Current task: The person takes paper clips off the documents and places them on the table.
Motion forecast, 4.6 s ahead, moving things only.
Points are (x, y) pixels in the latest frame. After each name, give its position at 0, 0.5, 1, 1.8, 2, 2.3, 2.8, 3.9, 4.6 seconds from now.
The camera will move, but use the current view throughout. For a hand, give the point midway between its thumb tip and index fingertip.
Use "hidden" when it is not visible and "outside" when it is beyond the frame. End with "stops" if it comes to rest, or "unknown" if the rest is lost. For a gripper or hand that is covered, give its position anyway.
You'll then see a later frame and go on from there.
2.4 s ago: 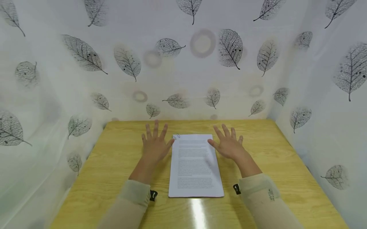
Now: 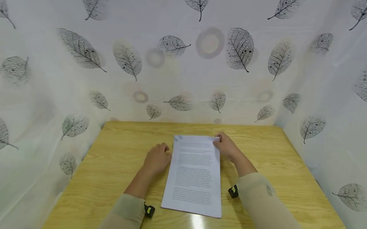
stack of printed white papers: (194, 174) (193, 174) (189, 179) (191, 179) (192, 180) stops
small dark paper clip: (175, 139) (172, 139) (172, 140) (171, 142) (171, 143) (170, 144) (167, 144) (159, 141) (160, 145)
left hand: (169, 151) (171, 139) (172, 139) (172, 143) (172, 144) (171, 145) (168, 144) (159, 141) (161, 145)
right hand: (214, 140) (213, 141) (212, 145) (211, 148) stops

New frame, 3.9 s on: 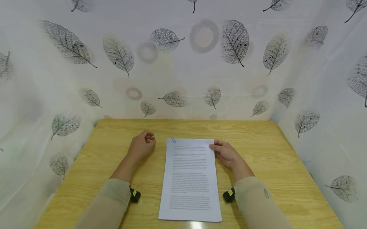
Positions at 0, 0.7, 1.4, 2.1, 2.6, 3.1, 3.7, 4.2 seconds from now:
left hand: (154, 138) (156, 143) (154, 138) (169, 138) stops

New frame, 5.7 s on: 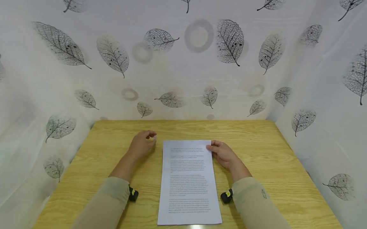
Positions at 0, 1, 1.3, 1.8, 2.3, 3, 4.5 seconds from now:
stack of printed white papers: (189, 180) (189, 180) (189, 180) (189, 180) (188, 180) (188, 176) (191, 169)
left hand: (156, 138) (157, 143) (156, 143) (156, 143) (156, 140) (155, 145) (159, 153)
right hand: (206, 147) (206, 147) (206, 146) (206, 146) (205, 146) (204, 141) (208, 139)

